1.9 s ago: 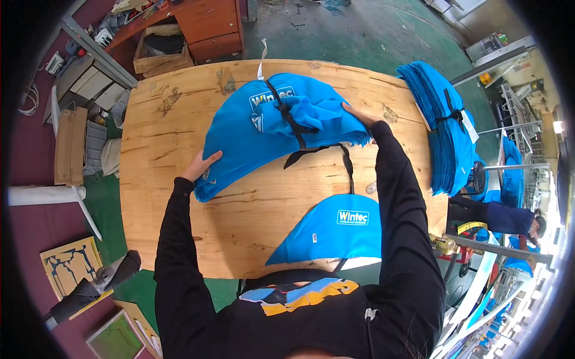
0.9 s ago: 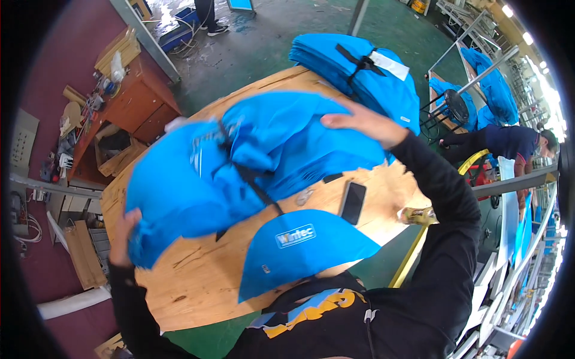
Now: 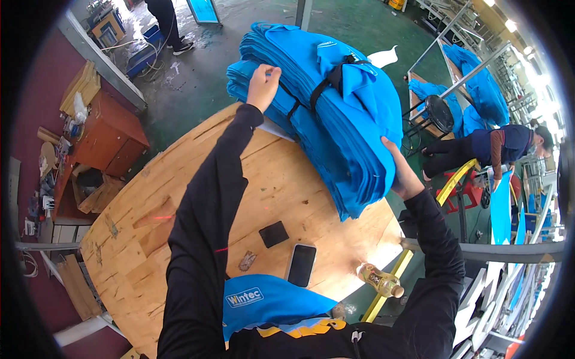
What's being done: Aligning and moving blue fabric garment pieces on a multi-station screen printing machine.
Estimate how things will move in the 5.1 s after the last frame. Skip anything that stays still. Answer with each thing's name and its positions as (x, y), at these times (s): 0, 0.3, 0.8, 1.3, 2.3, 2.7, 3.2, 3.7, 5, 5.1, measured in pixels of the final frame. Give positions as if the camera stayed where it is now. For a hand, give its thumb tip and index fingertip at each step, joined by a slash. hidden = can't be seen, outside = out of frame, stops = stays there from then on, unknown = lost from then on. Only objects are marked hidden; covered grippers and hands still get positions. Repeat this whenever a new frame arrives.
tied bundle of blue fabric pieces: (337, 99) (333, 99) (345, 120) stops
blue Wintec fabric piece: hidden hidden hidden outside outside outside outside (250, 310) (248, 301) (249, 299)
left hand: (286, 71)/(282, 67) (295, 74)/(277, 84) (352, 166)/(328, 151) (401, 309)/(405, 301) (403, 340)/(403, 337) (354, 357)/(359, 349) (203, 352)/(203, 341) (207, 326)/(208, 321) stops
right hand: (385, 139)/(370, 139) (387, 118)/(366, 119) (399, 188)/(374, 186) outside outside outside (365, 331)/(363, 328) (326, 276)/(326, 275) (321, 283)/(326, 275) (328, 285)/(333, 277)

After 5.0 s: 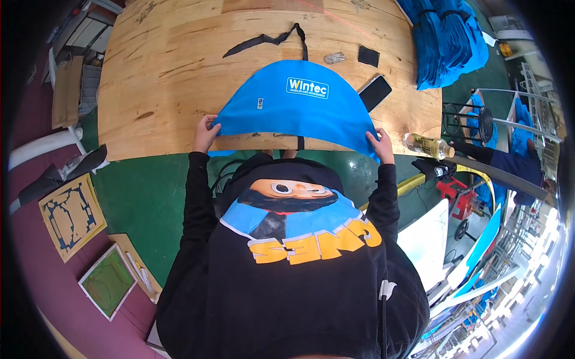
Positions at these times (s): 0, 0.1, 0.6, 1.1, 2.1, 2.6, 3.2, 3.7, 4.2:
blue Wintec fabric piece: (295, 103) (296, 102) (291, 99) (294, 96) (314, 103) stops
left hand: (220, 124)/(219, 118) (218, 124)/(217, 117) (250, 132)/(251, 122) (230, 124)/(226, 117) (254, 117)/(243, 99) (223, 161)/(202, 156) (240, 96)/(231, 82) unknown
right hand: (366, 132)/(370, 131) (369, 138)/(375, 136) (290, 123)/(291, 116) (305, 121)/(307, 116) (462, 2)/(464, 2) outside outside (361, 245)/(366, 240) (307, 304)/(308, 311)

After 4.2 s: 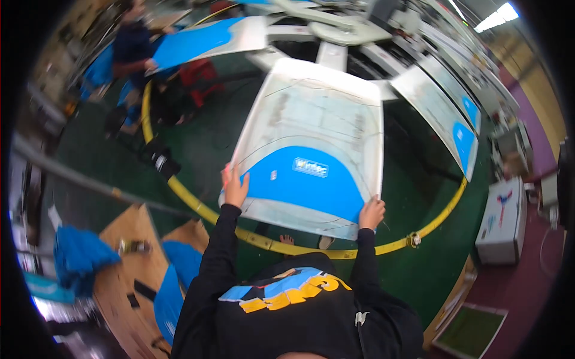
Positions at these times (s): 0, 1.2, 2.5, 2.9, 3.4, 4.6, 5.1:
blue Wintec fabric piece: (304, 184) (227, 198) (185, 328) (184, 338) (163, 344) (180, 325) (180, 325)
left hand: (246, 175)/(237, 163) (224, 193)/(228, 186) outside outside outside outside (208, 229)/(201, 218)
right hand: (368, 204)/(377, 197) (235, 181)/(233, 173) (163, 267)/(163, 267) (149, 274)/(148, 273) (127, 286)/(126, 284) (176, 252)/(168, 245) (311, 197)/(310, 193)

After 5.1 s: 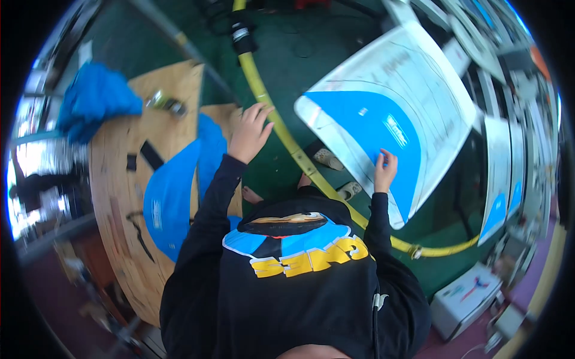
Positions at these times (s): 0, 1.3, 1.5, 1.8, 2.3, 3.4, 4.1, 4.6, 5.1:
blue Wintec fabric piece: (382, 136) (351, 119) (297, 147) (230, 216) (149, 227) (170, 211) (170, 204) stops
left hand: (271, 124)/(270, 109) (309, 119)/(313, 104) (240, 170)/(239, 150) (189, 256)/(180, 243) (170, 289)/(163, 283) (189, 256)/(183, 255) (167, 217)/(156, 213) (176, 225)/(163, 220) (187, 232)/(172, 227)
right hand: (379, 156)/(380, 152) (399, 124)/(400, 123) (358, 120)/(364, 120) (258, 129)/(263, 127) (151, 139)/(154, 136) (225, 189)/(224, 187) (184, 220)/(169, 215) (193, 229)/(177, 225) (194, 230)/(177, 226)

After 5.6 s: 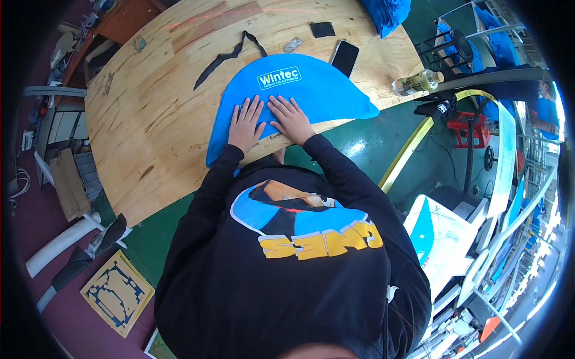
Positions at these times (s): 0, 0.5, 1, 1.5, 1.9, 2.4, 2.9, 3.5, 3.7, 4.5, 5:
blue Wintec fabric piece: (422, 235) (422, 235) (422, 235) (413, 255) (431, 257) (430, 235) (328, 141) (281, 96) (284, 93) (281, 100) (282, 98)
right hand: (271, 124)/(269, 103) (332, 174)/(329, 163) (381, 255)/(389, 251) (371, 287)/(370, 289) (426, 276)/(423, 277) (446, 255)/(444, 251) (425, 139)/(420, 134) (361, 84)/(360, 86) (364, 84)/(366, 85) (369, 108)/(374, 109) (311, 152)/(309, 151)

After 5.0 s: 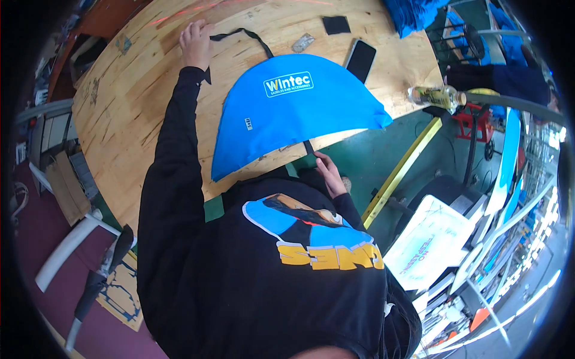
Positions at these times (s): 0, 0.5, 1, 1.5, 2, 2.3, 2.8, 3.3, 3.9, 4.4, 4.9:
blue Wintec fabric piece: (289, 106) (289, 106) (296, 91) (295, 91) (296, 95) (294, 93) (293, 92) (298, 95) stops
white paper label: hidden hidden (284, 133) (282, 131) (263, 134) (261, 134) (259, 138) hidden hidden hidden hidden
left hand: (213, 37)/(216, 29) (294, 141)/(294, 132) (286, 123)/(284, 118) (284, 119)/(283, 115) (265, 143)/(266, 122) (246, 139)/(252, 119) (245, 142)/(256, 122) (260, 138)/(252, 116) (417, 194)/(429, 189) (419, 211)/(425, 208) (418, 225)/(417, 218)
right hand: (320, 158)/(317, 155) (301, 162)/(304, 153) (296, 156)/(303, 150) (273, 154)/(277, 140) (278, 138)/(267, 134) (282, 133)/(267, 129) (280, 142)/(267, 137) (340, 105)/(353, 88) (404, 237)/(414, 235) (376, 274)/(375, 276) (370, 276)/(371, 280)

